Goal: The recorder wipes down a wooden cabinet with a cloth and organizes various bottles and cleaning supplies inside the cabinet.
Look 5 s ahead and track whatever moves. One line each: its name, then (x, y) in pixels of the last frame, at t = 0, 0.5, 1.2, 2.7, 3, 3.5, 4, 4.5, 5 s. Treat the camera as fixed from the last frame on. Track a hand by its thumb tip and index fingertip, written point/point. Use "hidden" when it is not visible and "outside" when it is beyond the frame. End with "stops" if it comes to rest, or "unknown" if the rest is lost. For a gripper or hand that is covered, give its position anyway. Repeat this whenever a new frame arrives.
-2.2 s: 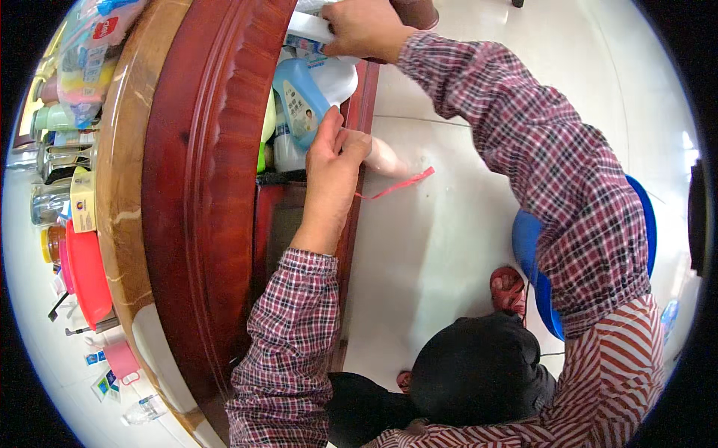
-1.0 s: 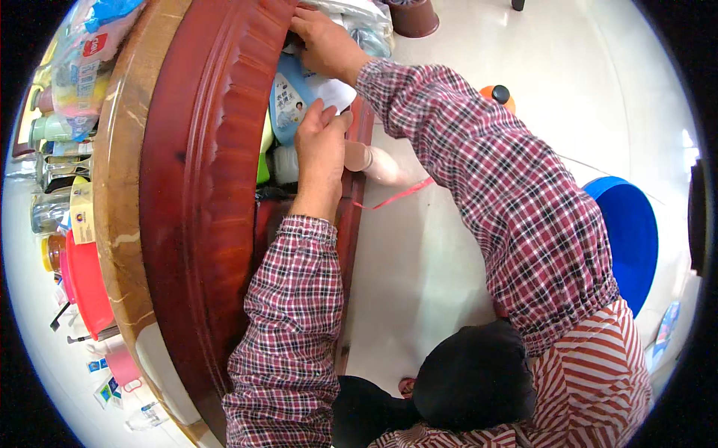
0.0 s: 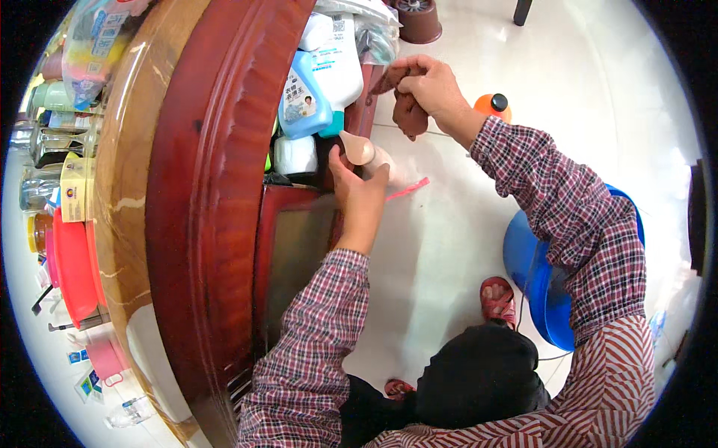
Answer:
brown cloth: (408, 110) (423, 137) (415, 255) (458, 249) (442, 318) (427, 304) (445, 295) (452, 267) (422, 200)
beige pump bottle: (379, 164) (373, 154) (420, 278) (404, 311) (411, 339) (400, 375) (388, 324) (387, 189) (349, 132)
left hand: (383, 166)/(339, 145) (390, 157)/(365, 144) (448, 283)/(438, 257) (307, 295)/(326, 272) (394, 319)/(379, 281) (406, 366)/(373, 332) (365, 307)/(326, 279) (376, 120)/(350, 108) (392, 237)/(350, 206)
right hand: (402, 83)/(394, 69) (428, 110)/(426, 96) (432, 272)/(425, 264) (483, 251)/(462, 243) (429, 299)/(408, 281) (408, 269)/(390, 272) (438, 258)/(414, 278) (414, 252)/(423, 206) (372, 188)/(382, 162)

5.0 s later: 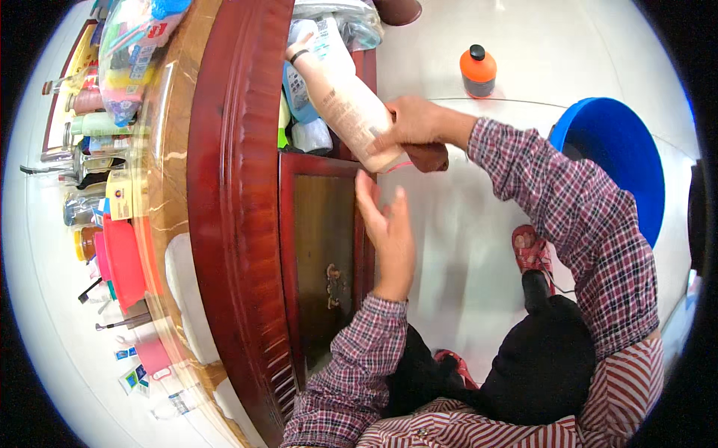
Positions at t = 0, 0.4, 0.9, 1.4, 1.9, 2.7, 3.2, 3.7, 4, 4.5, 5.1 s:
brown cloth: (426, 156) (368, 122) (338, 144) (345, 145) (348, 133) (356, 139) (474, 58) (493, 85) (491, 106) (514, 111) (490, 188)
beige pump bottle: (348, 109) (310, 107) (291, 110) (296, 113) (298, 113) (300, 110) stops
orange bottle with black cap: (478, 72) (478, 72) (478, 72) (478, 72) (478, 72) (478, 72) (478, 72) (474, 75) (457, 101) (451, 193) (445, 186)
left hand: (399, 189)/(360, 170) (410, 201)/(371, 170) (404, 182)/(373, 160) (388, 166)/(368, 153) (371, 158)/(350, 150) (366, 151)/(358, 140) (396, 188)/(385, 177) (426, 192)/(415, 181) (447, 183)/(409, 154) (471, 221)/(425, 170) (491, 214)/(441, 170)
right hand: (376, 151)/(385, 130) (311, 125)/(335, 117) (286, 132)/(315, 119) (291, 110)/(315, 111) (296, 107)/(321, 103) (313, 108)/(335, 106) (447, 33)/(447, 22) (484, 59)/(481, 54) (477, 84)/(468, 73) (489, 85)/(475, 68) (486, 153)/(470, 147)

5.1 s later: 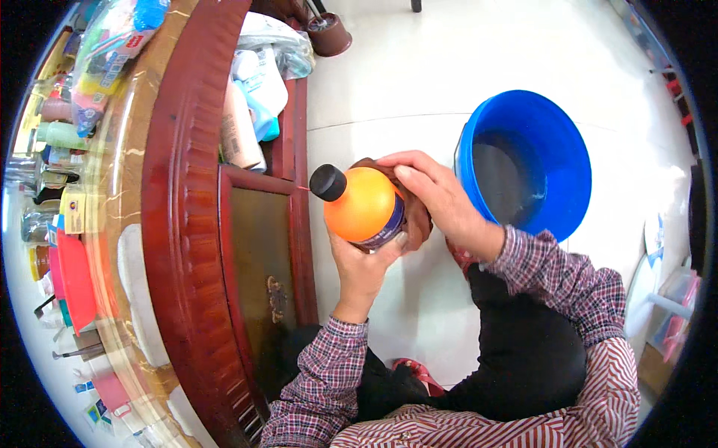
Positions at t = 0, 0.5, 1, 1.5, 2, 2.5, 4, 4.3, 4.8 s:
brown cloth: (406, 207) (420, 209) (434, 232) (416, 220) (378, 180) (412, 218) (347, 204) (405, 181) (418, 145)
orange bottle with black cap: (363, 207) (367, 213) (358, 190) (361, 170) (352, 208) (340, 228) (386, 258) (388, 229) (403, 202)
left hand: (410, 234)/(360, 192) (415, 245)/(366, 191) (392, 246)/(351, 181) (368, 185)/(302, 151) (361, 219)/(302, 184) (352, 254)/(289, 193) (386, 284)/(396, 222) (353, 227)/(371, 205) (428, 272)/(354, 210)
right hand: (400, 173)/(387, 167) (395, 166)/(375, 175) (418, 153)/(368, 188) (409, 140)/(372, 165) (360, 140)/(335, 147) (388, 166)/(356, 199) (365, 213)/(339, 200) (383, 179)/(368, 153) (427, 127)/(410, 114)

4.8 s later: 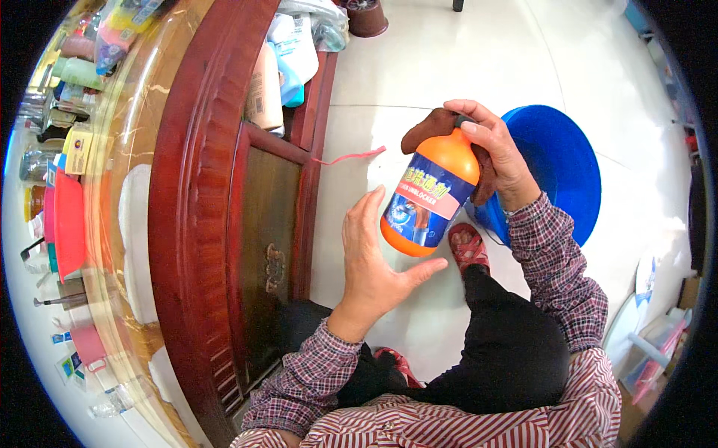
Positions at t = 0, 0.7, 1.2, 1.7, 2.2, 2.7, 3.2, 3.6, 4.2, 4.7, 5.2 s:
brown cloth: (449, 140) (453, 125) (457, 127) (455, 145) (430, 173) (419, 214) (355, 172) (443, 172) (378, 62) (336, 87) (324, 120)
orange bottle with black cap: (431, 190) (443, 188) (452, 191) (427, 180) (371, 165) (365, 137) (399, 104) (386, 126) (18, 198) (56, 124) (58, 121)
left hand: (438, 260)/(379, 190) (455, 250)/(395, 185) (463, 258)/(410, 192) (438, 217)/(396, 154) (398, 195)/(358, 140) (416, 172)/(311, 128) (454, 152)/(344, 87) (429, 180)/(326, 95) unknown
right hand: (462, 125)/(445, 109) (491, 123)/(465, 101) (497, 126)/(469, 103) (440, 127)/(436, 107) (418, 108)/(381, 117) (425, 141)/(375, 156) (448, 120)/(393, 127) (440, 91)/(404, 95) (402, 26)/(382, 38) (341, 59)/(335, 68) (316, 120)/(317, 113)

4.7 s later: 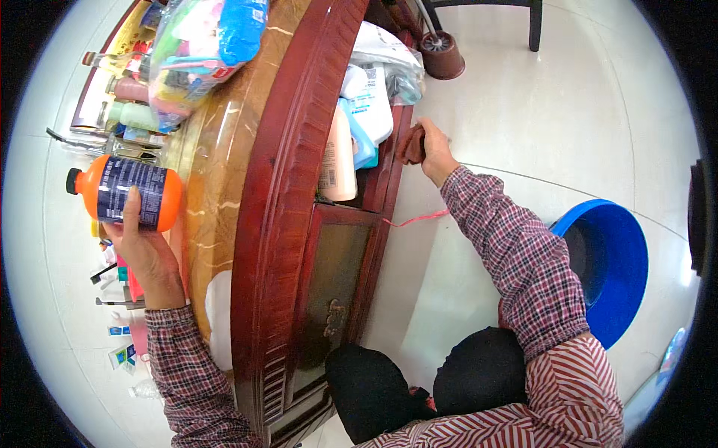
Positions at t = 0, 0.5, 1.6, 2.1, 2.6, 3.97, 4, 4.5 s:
brown cloth: (413, 146) (399, 175) (391, 165) (378, 180) (375, 180) (408, 128) (410, 124) (410, 142)
left hand: (128, 195)/(111, 184) (132, 191)/(120, 179) (132, 188)/(126, 175) (132, 188)/(123, 175) (129, 193)/(122, 180) (121, 195)/(120, 182) (121, 194)/(120, 181) (116, 206)/(128, 195)
right hand: (418, 117)/(412, 125) (391, 176)/(393, 167) (379, 199)/(373, 185) (378, 214)/(379, 208) (386, 212)/(373, 203) (405, 124)/(404, 116) (409, 115)/(407, 109) (409, 128)/(404, 121)

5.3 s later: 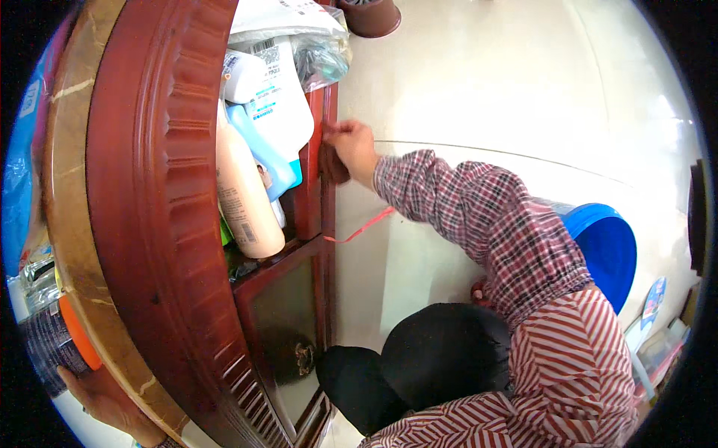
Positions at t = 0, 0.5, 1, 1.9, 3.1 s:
brown cloth: (333, 160) (332, 160) (331, 278) (308, 222) (314, 218)
orange bottle with black cap: (58, 342) (56, 328) (49, 322) (92, 192) (57, 226)
left hand: (62, 365)/(70, 336) (56, 350)/(63, 316) (45, 339)/(44, 312) (97, 181)/(71, 178) (41, 227)/(25, 198)
right hand: (328, 130)/(332, 124) (331, 146)/(336, 139) (325, 235)/(323, 232) (300, 217)/(300, 212) (325, 244)/(313, 226)

